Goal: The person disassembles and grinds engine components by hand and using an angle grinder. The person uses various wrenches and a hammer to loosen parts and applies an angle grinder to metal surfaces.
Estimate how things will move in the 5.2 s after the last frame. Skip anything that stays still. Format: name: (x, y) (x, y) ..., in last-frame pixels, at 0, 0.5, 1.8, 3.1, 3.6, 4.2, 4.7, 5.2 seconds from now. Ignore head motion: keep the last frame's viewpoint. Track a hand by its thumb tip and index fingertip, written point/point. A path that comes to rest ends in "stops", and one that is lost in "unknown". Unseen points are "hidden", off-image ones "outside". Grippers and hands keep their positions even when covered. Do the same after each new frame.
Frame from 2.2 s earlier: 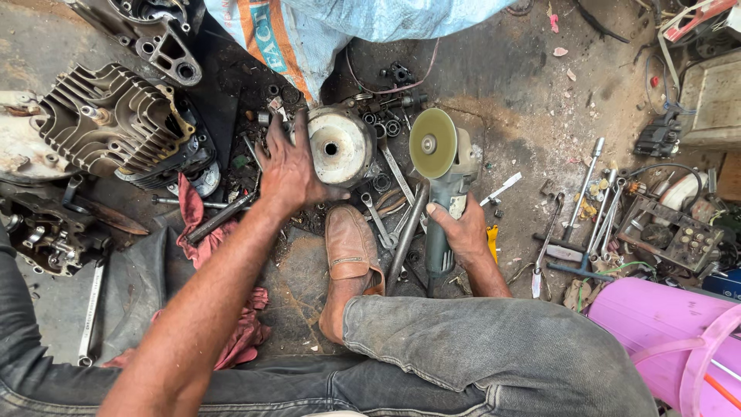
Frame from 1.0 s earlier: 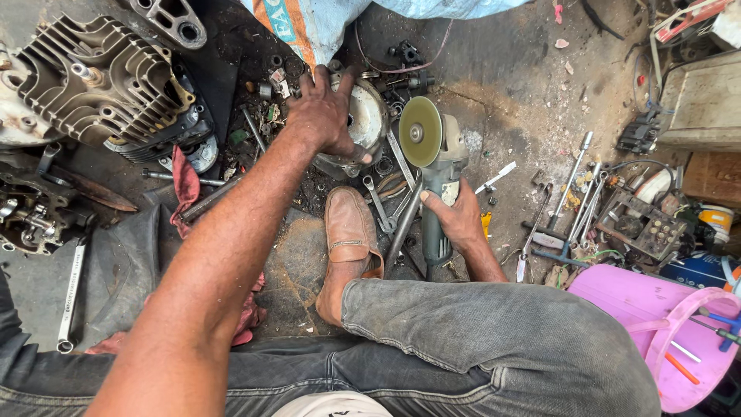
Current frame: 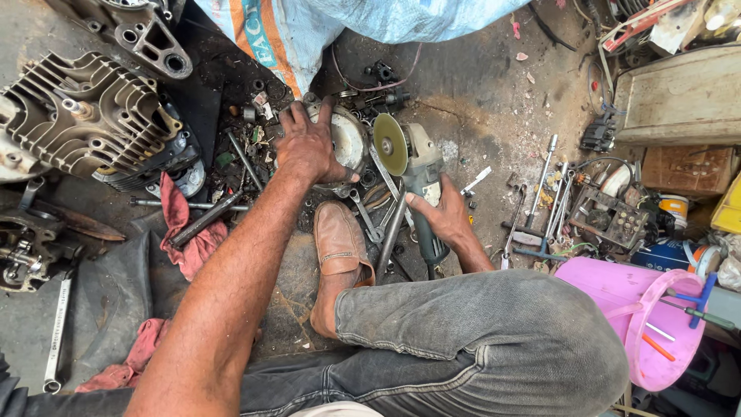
left hand: (357, 186)/(326, 100) (360, 167)/(325, 99) (343, 142)/(325, 101) stops

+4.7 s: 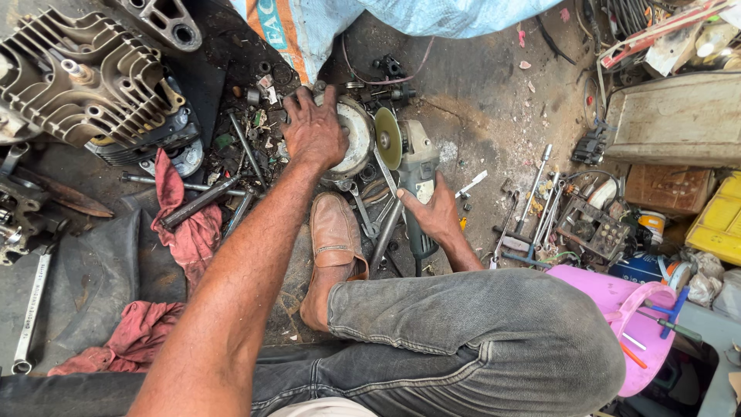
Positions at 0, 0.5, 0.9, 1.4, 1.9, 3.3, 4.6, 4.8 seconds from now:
left hand: (344, 137)/(331, 89) (345, 134)/(330, 87) (342, 136)/(336, 90) (341, 135)/(333, 90) (338, 134)/(332, 90) (332, 131)/(333, 92) stops

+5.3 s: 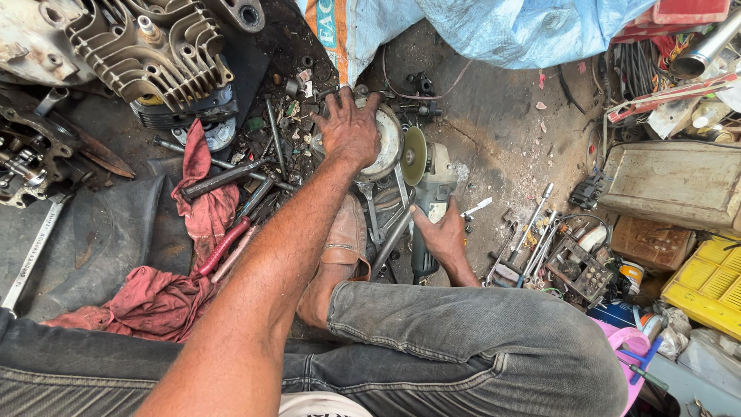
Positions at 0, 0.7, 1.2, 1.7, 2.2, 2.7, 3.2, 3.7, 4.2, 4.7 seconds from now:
angle grinder with green disc: (433, 193) (433, 192) (434, 183) (436, 177) (436, 169) (434, 162) (434, 170) (433, 185) (433, 176) (434, 174)
right hand: (412, 208)/(446, 194) (412, 208)/(441, 193) (414, 201)/(438, 190) (415, 196)/(450, 182) (415, 189)/(453, 175) (415, 183)/(438, 173) (415, 191)/(445, 178) (412, 203)/(445, 188) (415, 195)/(440, 181) (415, 194)/(447, 178)

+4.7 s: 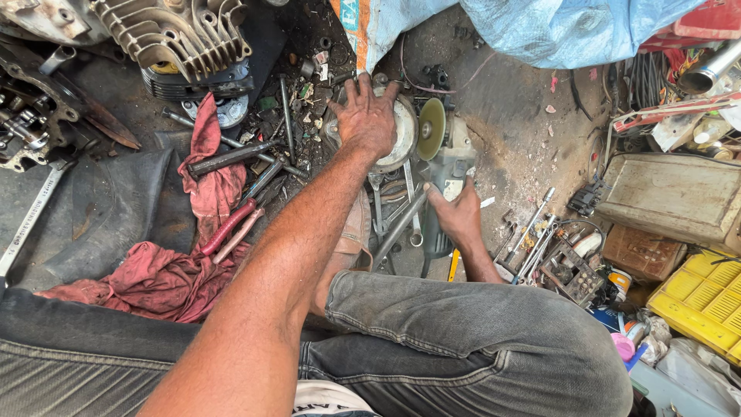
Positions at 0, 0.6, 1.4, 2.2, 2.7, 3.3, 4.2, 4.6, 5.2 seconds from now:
angle grinder with green disc: (448, 169) (441, 212) (446, 199) (437, 195) (435, 193) (433, 191) (435, 190) (451, 205) (456, 206)
left hand: (383, 121)/(392, 83) (384, 117)/(390, 85) (410, 116)/(388, 83) stops
right hand: (429, 187)/(460, 173) (425, 224)/(450, 208) (433, 214)/(443, 203) (424, 208)/(436, 198) (421, 207)/(435, 197) (417, 206)/(432, 195) (418, 204)/(433, 195) (484, 216)/(448, 208) (482, 210)/(440, 204)

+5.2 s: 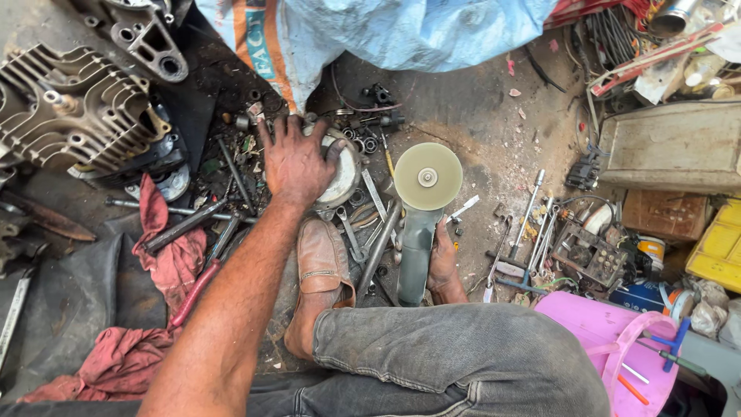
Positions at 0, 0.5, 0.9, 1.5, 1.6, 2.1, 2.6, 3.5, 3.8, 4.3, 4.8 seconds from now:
angle grinder with green disc: (421, 218) (478, 204) (499, 217) (491, 219) stops
left hand: (342, 144)/(325, 122) (343, 142)/(320, 125) (347, 142)/(319, 121) (334, 145)/(309, 124) (332, 144)/(308, 124) (328, 145)/(304, 125) (325, 147)/(301, 128) (329, 145)/(303, 126) stops
right hand: (448, 217)/(406, 219) (472, 219)/(465, 214) (495, 227)/(488, 226) (491, 228)/(481, 228) (492, 228)/(484, 227) (490, 233)/(489, 231) stops

